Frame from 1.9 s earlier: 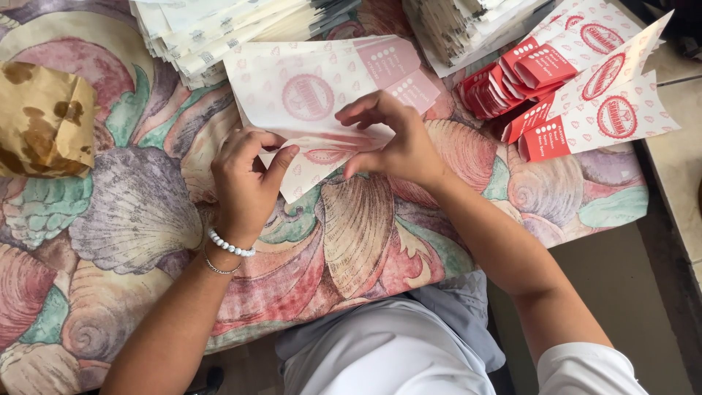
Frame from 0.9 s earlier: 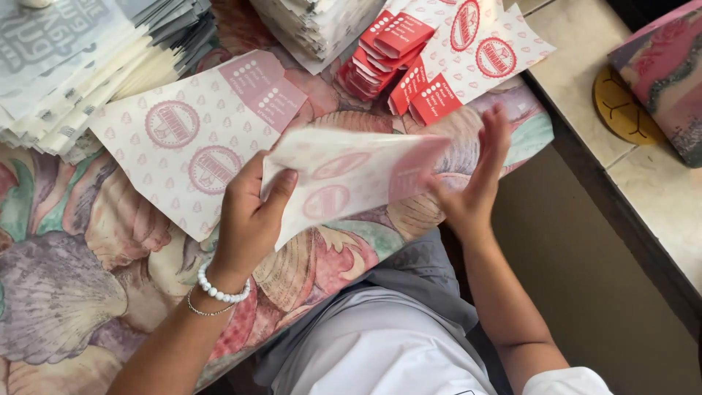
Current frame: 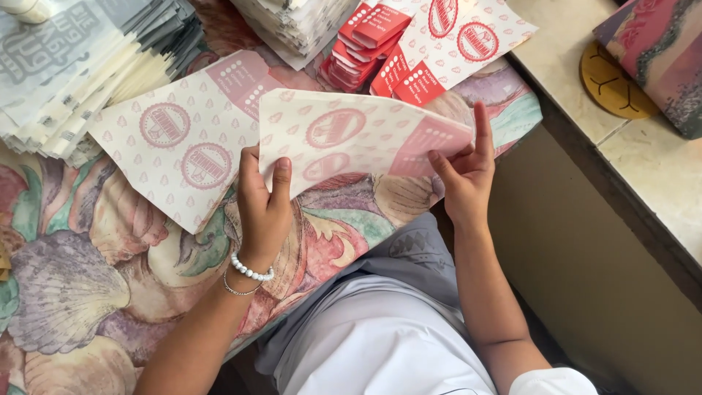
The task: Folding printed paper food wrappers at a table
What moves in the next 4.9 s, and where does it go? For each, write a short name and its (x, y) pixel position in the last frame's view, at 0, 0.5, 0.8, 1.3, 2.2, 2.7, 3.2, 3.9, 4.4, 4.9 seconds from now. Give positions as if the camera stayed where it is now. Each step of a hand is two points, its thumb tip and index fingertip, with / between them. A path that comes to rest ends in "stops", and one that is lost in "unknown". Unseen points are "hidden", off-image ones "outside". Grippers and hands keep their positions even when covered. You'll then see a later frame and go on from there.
red and white printed paper wrappers: (356, 137) (363, 162) (359, 151) (358, 142) (364, 164) (361, 161) (360, 142) (375, 201) (367, 216) (365, 218)
left hand: (281, 157)/(279, 156) (283, 164)/(280, 159) (280, 162)/(285, 155) (284, 165)/(277, 150) (282, 163)/(281, 155) (284, 167)/(283, 150) (292, 166)/(293, 152) (305, 235)/(286, 197) (309, 181)/(314, 179) (297, 183)/(305, 184)
right hand: (435, 157)/(484, 114) (422, 162)/(471, 113) (426, 156)/(476, 111) (425, 158)/(471, 114) (425, 161)/(471, 116) (423, 169)/(461, 122) (430, 144)/(469, 106) (388, 143)/(390, 145) (350, 167)/(355, 168) (368, 167)/(369, 170)

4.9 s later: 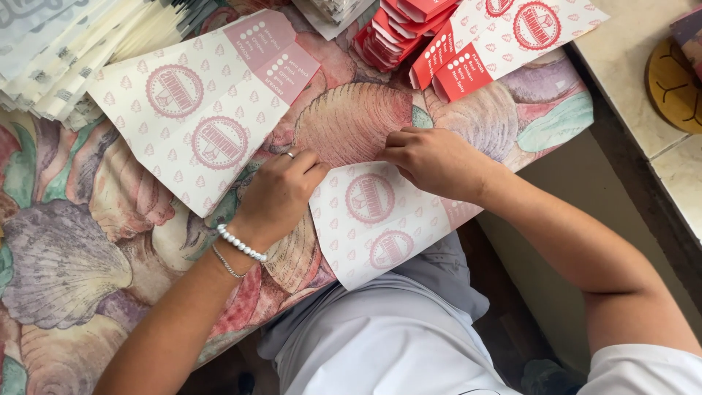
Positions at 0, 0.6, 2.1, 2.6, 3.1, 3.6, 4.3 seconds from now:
red and white printed paper wrappers: (386, 216) (387, 216) (394, 218) (394, 217) (394, 218) (398, 217) (402, 214)
left hand: (316, 171)/(324, 173) (319, 179)/(329, 178) (349, 208)/(369, 168) (351, 208)/(374, 171) (352, 205)/(376, 169) (362, 205)/(393, 166) (377, 196)/(394, 163)
right hand: (396, 160)/(396, 164) (390, 169)/(385, 171) (434, 170)/(415, 166) (441, 169)/(404, 166) (438, 171)/(408, 166) (458, 164)/(447, 164) (467, 174)/(445, 164)

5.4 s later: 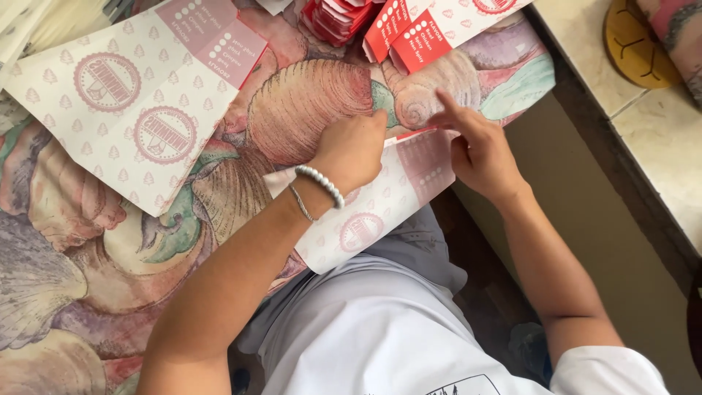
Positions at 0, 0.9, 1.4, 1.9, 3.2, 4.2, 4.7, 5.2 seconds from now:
red and white printed paper wrappers: (371, 195) (355, 94) (360, 147) (354, 140) (369, 161) (359, 163) (359, 162) (363, 159)
left hand: (371, 155)/(375, 132) (296, 146)/(293, 129) (279, 152)/(263, 125) (260, 153)/(262, 145) (289, 211)/(293, 203) (295, 212)/(305, 206) (298, 211)/(307, 207) (296, 205)/(304, 194)
right hand: (463, 137)/(437, 90) (398, 122)/(408, 121) (359, 111)/(349, 97) (330, 231)/(322, 227) (333, 224)/(323, 214) (327, 208)/(329, 203) (346, 203)/(344, 198) (365, 196)/(363, 193)

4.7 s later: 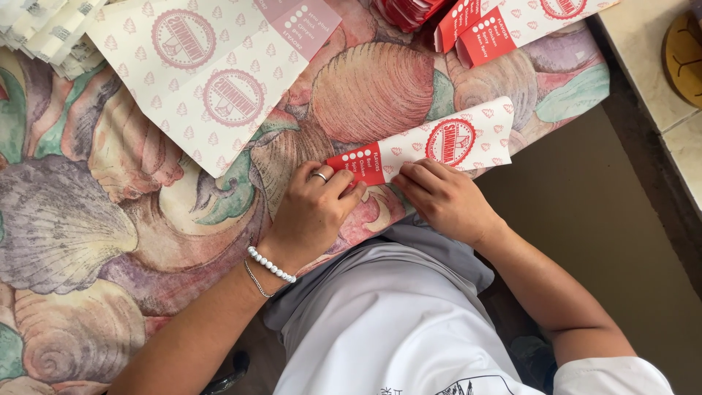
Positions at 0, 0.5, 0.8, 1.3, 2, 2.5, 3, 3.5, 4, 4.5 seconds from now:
left hand: (354, 190)/(363, 187) (351, 185)/(360, 175) (351, 187)/(359, 173) (347, 189)/(360, 176) (354, 188)/(367, 175) (358, 184)/(362, 176) (358, 189)/(363, 176) (358, 186)/(361, 176) (358, 190)/(363, 177) (358, 193)/(369, 174)
right hand: (404, 187)/(401, 182) (421, 182)/(418, 179) (437, 180)/(432, 177) (446, 179)/(442, 174) (460, 175)/(457, 174) (417, 184)/(415, 181) (443, 179)/(438, 176) (455, 177)/(453, 173) (461, 176)/(459, 174) (430, 165)/(415, 153)

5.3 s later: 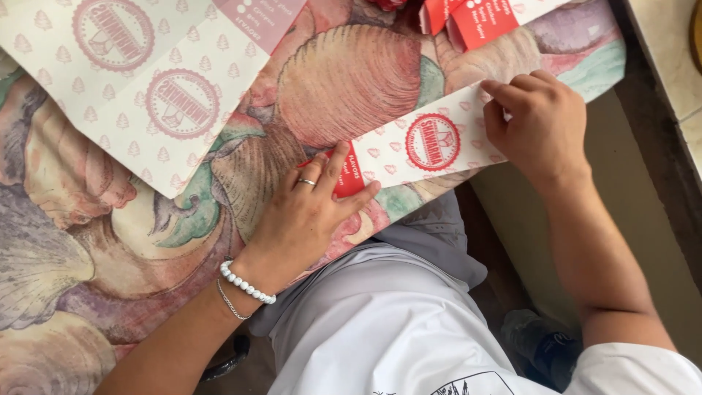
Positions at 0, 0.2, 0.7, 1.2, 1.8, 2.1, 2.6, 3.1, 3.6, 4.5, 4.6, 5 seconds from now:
red and white printed paper wrappers: (408, 147) (413, 148) (417, 147) (418, 146) (411, 147) (405, 146) (411, 145) (412, 150) (407, 150) (426, 130) (431, 125) (492, 22)
left hand: (343, 205)/(374, 184) (348, 210)/(376, 186) (352, 203)/(373, 191) (359, 196)/(365, 191) (355, 192)/(374, 184) (353, 218)/(384, 186) (381, 217)/(404, 178) (341, 192)/(352, 179) (340, 194)/(350, 180) (370, 150)/(363, 136) (358, 147)/(350, 144) (324, 137)/(303, 85)
right hand: (499, 98)/(483, 89) (431, 194)/(422, 181) (480, 172)/(473, 175) (484, 174)/(481, 173) (452, 149)/(433, 130) (428, 116)/(415, 122) (455, 185)/(448, 174) (460, 162)/(461, 173) (476, 99)/(453, 103) (507, 74)/(499, 79) (516, 64)/(508, 73) outside

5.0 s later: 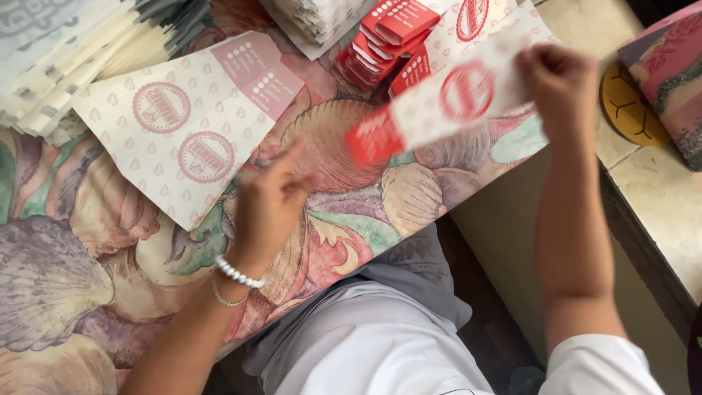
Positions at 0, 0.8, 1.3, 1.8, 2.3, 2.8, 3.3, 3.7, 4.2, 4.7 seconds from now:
red and white printed paper wrappers: (450, 99) (469, 70) stops
red and white printed paper wrappers: (190, 123) (199, 120) (196, 123) (210, 128) (200, 123) (204, 125) (205, 123) (202, 124) (200, 122) hidden
left hand: (320, 180)/(305, 142) (221, 193)/(137, 146) (220, 204)/(150, 161) (199, 186)/(164, 178) (162, 168)/(145, 172) (168, 171)/(161, 170) (183, 188)/(178, 191) (177, 188)/(170, 183) (188, 186)/(171, 168) (206, 191)/(194, 170)
right hand: (523, 55)/(517, 65) (238, 180)/(216, 168) (226, 175)/(215, 166) (234, 145)/(241, 129) (214, 153)/(204, 157) (208, 166)/(212, 155) (221, 127)/(214, 100) (204, 178)/(192, 142) (205, 139)/(195, 116) unknown

